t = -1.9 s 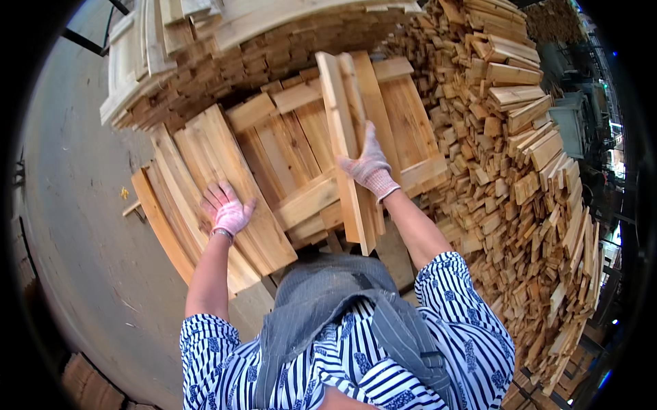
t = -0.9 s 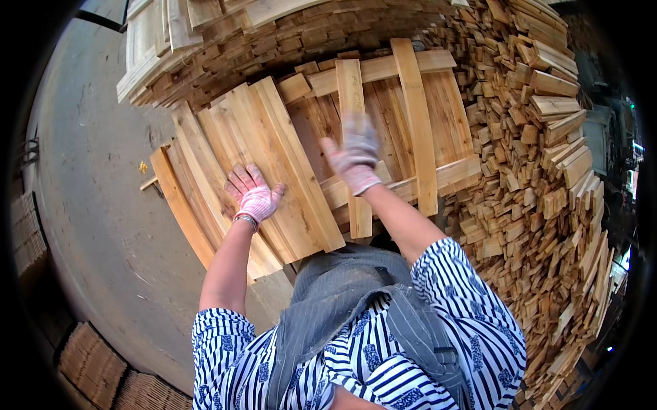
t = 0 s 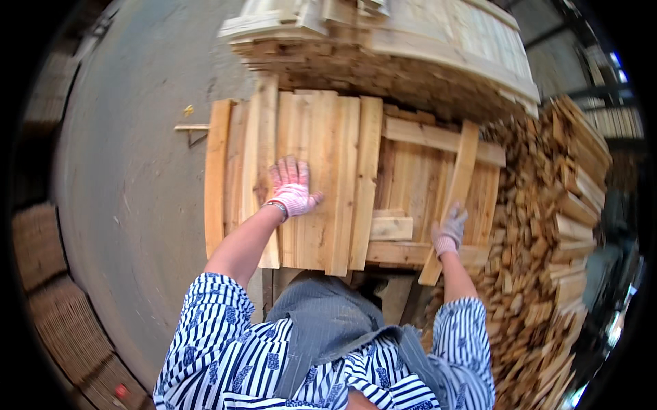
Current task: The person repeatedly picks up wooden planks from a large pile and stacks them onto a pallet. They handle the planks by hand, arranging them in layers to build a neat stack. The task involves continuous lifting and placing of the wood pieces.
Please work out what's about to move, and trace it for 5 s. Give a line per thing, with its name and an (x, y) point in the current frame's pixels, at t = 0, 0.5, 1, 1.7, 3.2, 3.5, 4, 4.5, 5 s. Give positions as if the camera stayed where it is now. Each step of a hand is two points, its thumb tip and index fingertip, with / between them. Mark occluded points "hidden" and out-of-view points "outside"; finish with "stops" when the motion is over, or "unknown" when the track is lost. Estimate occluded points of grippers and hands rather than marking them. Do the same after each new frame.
long tan wooden plank: (456, 200) (320, 172) hidden hidden hidden hidden hidden (253, 184) (253, 184)
bundle of wooden planks: hidden hidden hidden hidden outside outside outside (472, 391) (475, 222)
left hand: (321, 195)/(300, 162) (310, 170)/(309, 158) (377, 186)/(380, 152) (459, 319)/(472, 312) (439, 384)/(445, 375) outside outside (438, 378)/(485, 369) (440, 230)/(469, 179)
right hand: (435, 222)/(458, 203) (301, 218)/(322, 187) (388, 281)/(400, 265) outside outside outside outside (425, 365)/(455, 357) (429, 228)/(452, 195)

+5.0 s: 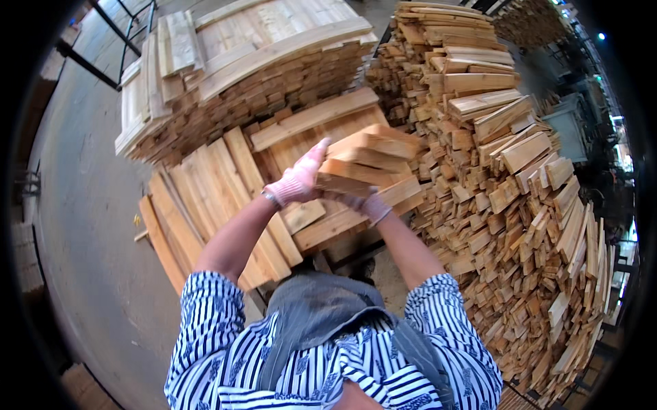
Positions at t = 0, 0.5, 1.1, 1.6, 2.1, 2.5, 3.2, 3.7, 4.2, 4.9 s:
bundle of wooden planks: (359, 169) (312, 159) (309, 187) (322, 183) (280, 201) (284, 195) (290, 189) hidden hidden hidden
bundle of wooden planks: hidden hidden hidden hidden hidden hidden hidden (605, 277) (601, 290) (599, 290)
left hand: (334, 196)/(330, 141) (315, 182)/(318, 182) (306, 176)/(281, 180) (276, 199)/(243, 188) (260, 222)/(229, 204) unknown
right hand: (323, 201)/(331, 163) (312, 163)/(333, 142) (307, 186)/(324, 167) (314, 194)/(333, 162) (276, 208)/(289, 185) (279, 207)/(295, 169) (285, 189)/(298, 171) (452, 302)/(465, 303) (591, 289)/(614, 290) (589, 314)/(599, 313)

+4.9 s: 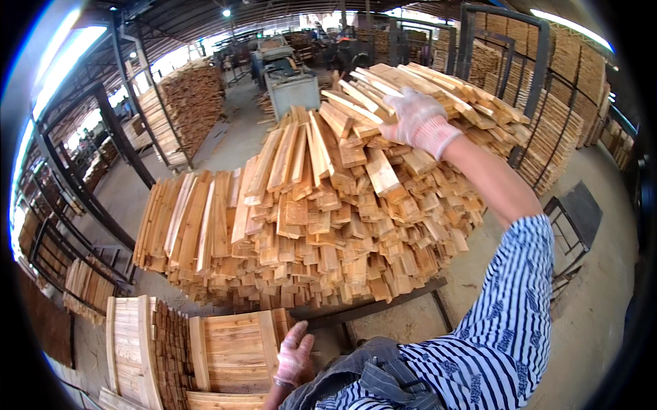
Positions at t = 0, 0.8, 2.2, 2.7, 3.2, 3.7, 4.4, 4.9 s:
bundle of wooden planks: (372, 102) (392, 197) (192, 405) (233, 394) (249, 406) (248, 401) (233, 369) (239, 370)
left hand: (313, 336)/(306, 324) (392, 223)/(388, 215) outside outside outside outside (250, 400)/(234, 408) (280, 406)/outside
right hand: (382, 128)/(392, 100) (422, 183)/(405, 189) outside/(206, 394) (248, 372)/(228, 352) (249, 392)/(238, 373) (246, 382)/(234, 359) (244, 377)/(225, 357) (251, 378)/(236, 363)

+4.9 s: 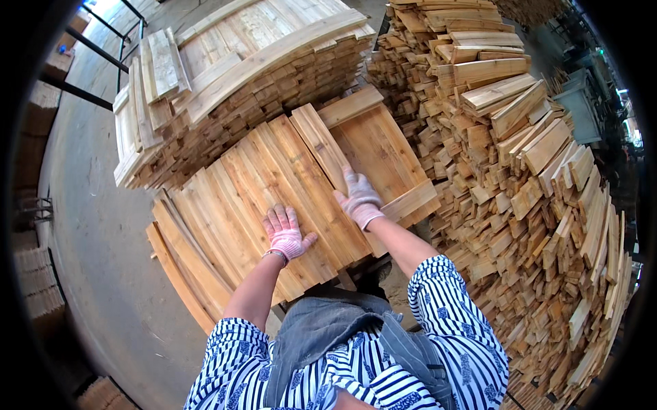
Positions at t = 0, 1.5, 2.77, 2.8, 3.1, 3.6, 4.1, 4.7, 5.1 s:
thick bundle of wooden planks: hidden hidden (542, 393) (543, 391) (532, 380) (503, 351) (492, 293) (272, 183) (338, 205)
left hand: (312, 241)/(285, 213) (442, 251)/(448, 231) (548, 382)/(539, 379) (546, 382)/(537, 378) (522, 390)/(524, 375) (477, 361)/(509, 323) (397, 291)/(427, 229) (310, 237)/(306, 195) (317, 211)/(307, 202)

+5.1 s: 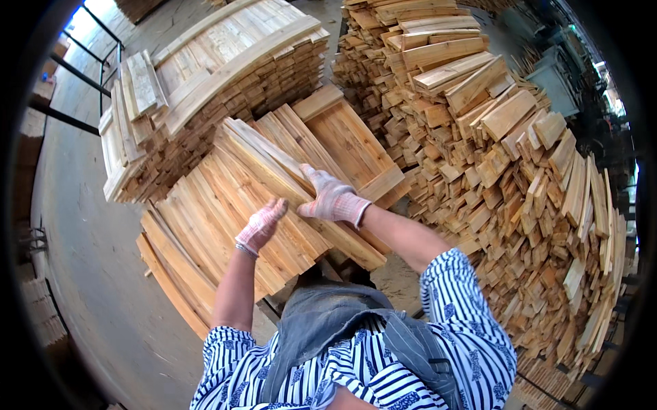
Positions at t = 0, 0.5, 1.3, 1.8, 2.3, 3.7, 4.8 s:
thick bundle of wooden planks: (298, 190) (311, 175) (305, 162) (320, 153) (332, 148) (379, 168) (379, 168)
bundle of long wooden planks: hidden hidden hidden hidden hidden (620, 279) (619, 294)
left hand: (287, 204)/(280, 199) (282, 213)/(236, 194) (282, 216)/(237, 199) (282, 216)/(238, 199) (280, 219)/(235, 201) (424, 236)/(415, 202) (410, 240)/(402, 224)
right hand: (300, 212)/(308, 165) (321, 194)/(330, 153) (306, 181)/(325, 147) (326, 164)/(334, 140) (331, 160)/(345, 126) (502, 315)/(516, 310) (615, 276)/(612, 275)

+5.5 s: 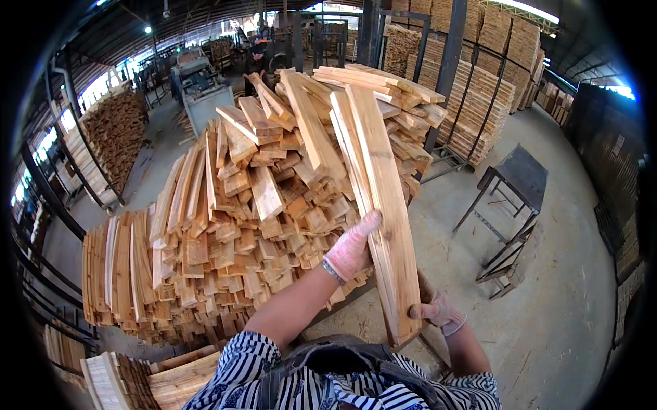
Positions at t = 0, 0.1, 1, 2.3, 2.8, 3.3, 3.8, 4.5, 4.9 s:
bundle of long wooden planks: (380, 210) (379, 210) outside outside outside outside stops
left hand: (361, 208)/(394, 208) (369, 217)/(395, 216) outside outside outside outside outside outside outside
right hand: (414, 315)/(405, 262) (410, 319)/(399, 268) outside/(199, 392) (196, 359)/(183, 351) (177, 355)/(171, 349) (183, 359)/(172, 349) (185, 353)/(182, 348) (184, 348)/(188, 347) (184, 345)/(181, 337)

